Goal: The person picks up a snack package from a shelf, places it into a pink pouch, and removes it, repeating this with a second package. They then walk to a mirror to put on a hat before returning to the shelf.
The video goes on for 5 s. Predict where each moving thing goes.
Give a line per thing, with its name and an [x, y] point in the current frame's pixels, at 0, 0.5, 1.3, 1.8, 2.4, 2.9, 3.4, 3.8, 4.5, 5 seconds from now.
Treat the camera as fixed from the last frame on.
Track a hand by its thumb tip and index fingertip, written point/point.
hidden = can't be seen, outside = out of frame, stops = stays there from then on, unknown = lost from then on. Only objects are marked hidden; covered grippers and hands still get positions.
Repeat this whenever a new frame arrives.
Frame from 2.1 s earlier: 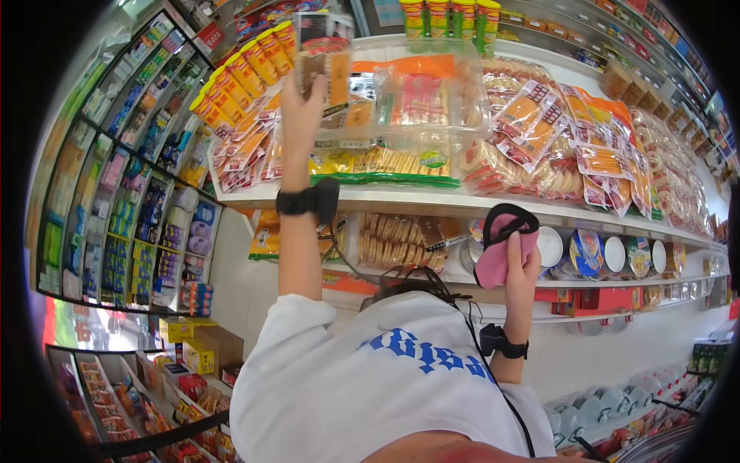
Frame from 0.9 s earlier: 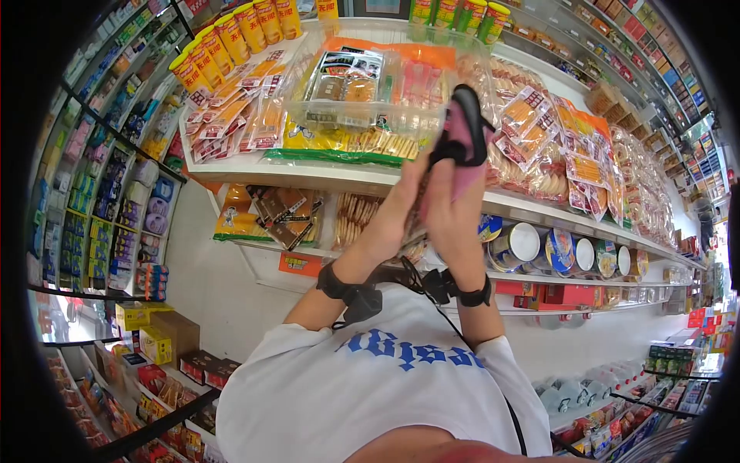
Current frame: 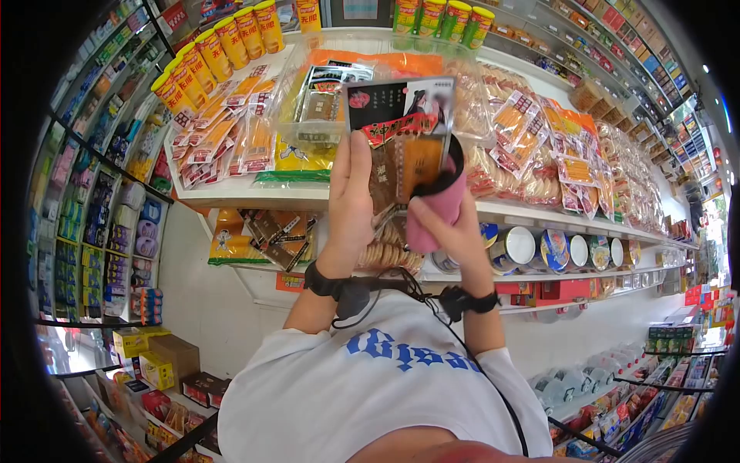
pink cloth with black trim: [438, 199] [424, 212] [432, 242] [482, 233] [470, 234] [445, 249] [467, 239] [474, 231] [526, 261] [545, 221]
black-topped brown and orange snack packet: [399, 148] [409, 165] [405, 166] [478, 153] [465, 194] [380, 230] [270, 235] [284, 236] stops
black-topped brown and orange snack packet: [330, 95] [330, 95] [330, 95] [330, 95] [330, 95] [330, 95] [330, 95] [330, 95] [335, 88] [408, 105]
left hand: [356, 134]/[374, 118] [387, 156]/[424, 136] [389, 152]/[413, 137] [437, 169]/[419, 132] [427, 174]/[454, 169] [379, 233]/[377, 206] [268, 238]/[264, 231] [317, 208]/[323, 209] [335, 103]/[317, 87] [421, 141]/[420, 112]
right hand: [417, 206]/[431, 164] [404, 230]/[435, 160] [418, 236]/[461, 169] [480, 206]/[488, 191] [471, 249]/[485, 198] [450, 224]/[445, 214] [483, 237]/[487, 205] [485, 232]/[484, 214] [532, 268]/[543, 242] [547, 229]/[545, 215]

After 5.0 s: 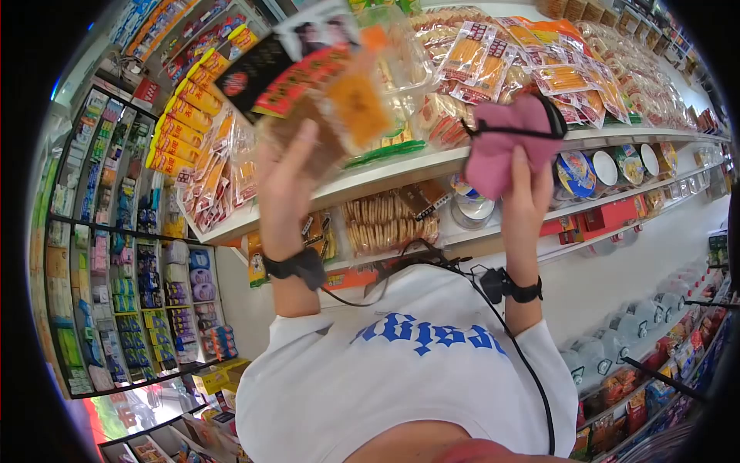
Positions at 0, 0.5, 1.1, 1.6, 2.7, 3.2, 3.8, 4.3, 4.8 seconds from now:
pink cloth with black trim: [512, 145] [370, 206] [278, 189] [357, 214] [391, 396] [355, 421] [401, 281] [389, 245] [389, 226]
black-topped brown and orange snack packet: [310, 95] [287, 187] [291, 218] hidden [355, 402] [327, 379] [341, 295] [326, 243] [287, 245]
left hand: [303, 127]/[300, 100] [276, 211]/[270, 182] [254, 229]/[283, 193] [373, 224]/[380, 208] [356, 430]/[357, 412] [348, 422]/[331, 385] [302, 332]/[319, 282] [321, 267]/[316, 255] [292, 250]/[284, 246]
right hand: [515, 153]/[512, 137] [357, 190]/[360, 188] [282, 227]/[271, 186] [356, 206]/[344, 197] [376, 399]/[361, 387] [378, 424]/[340, 416] [399, 288]/[377, 256] [380, 239]/[388, 236] [381, 213]/[389, 214]

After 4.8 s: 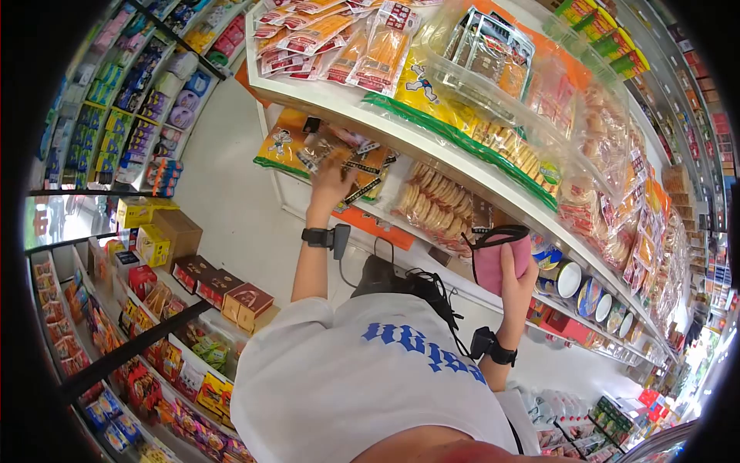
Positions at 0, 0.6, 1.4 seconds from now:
pink cloth with black trim: [499, 258] [549, 278] [588, 284]
black-topped brown and orange snack packet: [338, 154] [370, 172] [370, 172]
left hand: [343, 166]/[335, 154] [486, 145]/[493, 145] [504, 63]/[487, 47]
right hand: [507, 246]/[504, 246] [564, 278]/[561, 257] [599, 284]/[595, 268]

